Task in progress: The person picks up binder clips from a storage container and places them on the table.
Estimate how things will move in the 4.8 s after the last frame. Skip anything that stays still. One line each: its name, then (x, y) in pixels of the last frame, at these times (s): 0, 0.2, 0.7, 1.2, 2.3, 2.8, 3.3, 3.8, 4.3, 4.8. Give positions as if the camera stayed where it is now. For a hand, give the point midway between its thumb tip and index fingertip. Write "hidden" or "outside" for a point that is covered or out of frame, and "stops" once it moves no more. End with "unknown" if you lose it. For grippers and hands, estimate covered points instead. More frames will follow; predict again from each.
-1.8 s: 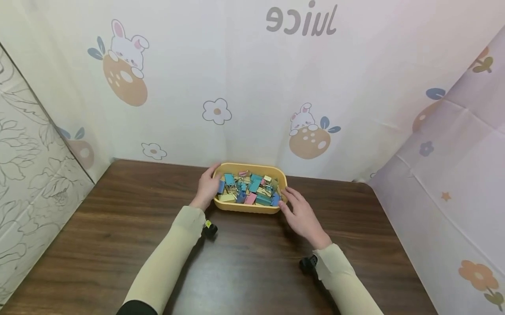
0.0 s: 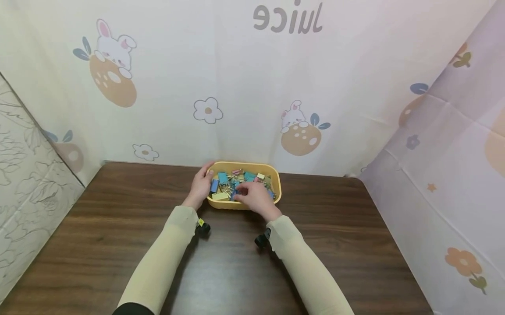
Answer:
large blue binder clip: (234, 195) (234, 195) (238, 193) (247, 191) (302, 181) (310, 193) (310, 198) stops
right hand: (241, 194) (241, 194) (246, 189) (256, 184) (317, 176) (326, 189) (325, 193) (327, 192) (323, 182) (286, 177)

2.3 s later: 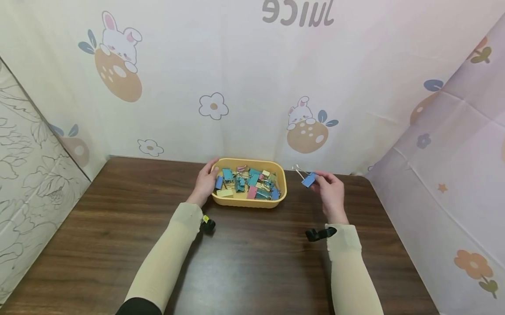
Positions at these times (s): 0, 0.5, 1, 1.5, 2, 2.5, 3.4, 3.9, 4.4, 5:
large blue binder clip: (309, 179) (316, 192) (316, 197) stops
large pink binder clip: (252, 192) (252, 192) (252, 192) (252, 192) (252, 192) (252, 192) (252, 193) (254, 193) (254, 191) (254, 179)
right hand: (323, 175) (332, 188) (331, 192) (333, 190) (329, 181) (292, 175) (257, 191) (258, 195) (257, 193) (267, 179)

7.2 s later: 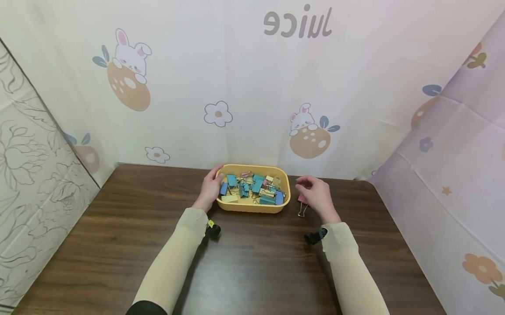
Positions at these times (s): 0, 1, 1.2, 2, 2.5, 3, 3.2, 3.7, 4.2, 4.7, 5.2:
large teal binder clip: (256, 186) (256, 188) (256, 188) (258, 185) (287, 197) (310, 212) (311, 214) (311, 219) stops
right hand: (304, 184) (263, 188) (263, 188) (268, 185) (296, 198) (318, 215) (320, 218) (320, 223) (311, 205) (278, 191) (256, 189)

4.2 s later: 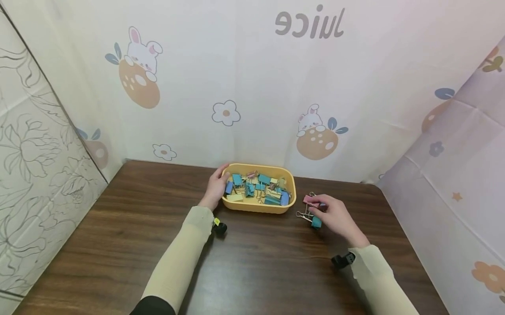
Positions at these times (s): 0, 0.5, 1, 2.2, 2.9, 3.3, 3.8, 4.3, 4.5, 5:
small teal binder clip: (252, 186) (252, 186) (252, 186) (253, 187) (288, 183) (317, 198) (331, 211) (334, 215) stops
right hand: (317, 207) (284, 192) (262, 189) (259, 191) (295, 185) (326, 199) (339, 212) (343, 214) (345, 212) (321, 193)

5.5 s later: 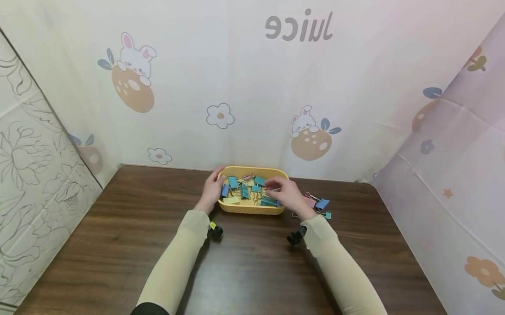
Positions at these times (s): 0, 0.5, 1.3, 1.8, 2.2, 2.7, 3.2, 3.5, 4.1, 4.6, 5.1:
medium teal binder clip: (245, 192) (245, 192) (245, 191) (249, 188) (257, 184) (279, 184) (315, 193) (334, 202) (342, 206) (345, 210) (340, 211)
right hand: (273, 188) (254, 190) (249, 194) (253, 188) (261, 185) (285, 185) (323, 194) (342, 202) (352, 207) (354, 211) (349, 211)

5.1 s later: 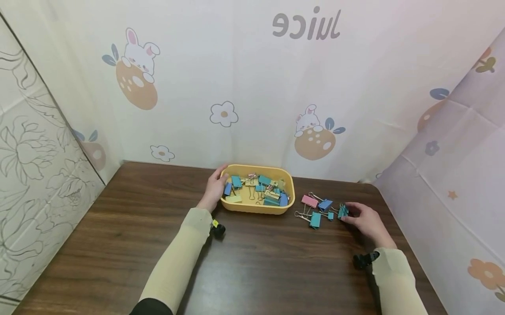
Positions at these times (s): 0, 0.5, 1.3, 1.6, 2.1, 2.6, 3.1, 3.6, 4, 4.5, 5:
small pink binder clip: (252, 176) (252, 176) (252, 176) (252, 176) (254, 177) (253, 179) (255, 179) (270, 175) (291, 174) (322, 188) (331, 211)
right hand: (353, 211) (332, 187) (273, 174) (263, 176) (259, 183) (257, 183) (259, 183) (275, 177) (297, 176) (330, 188) (341, 211)

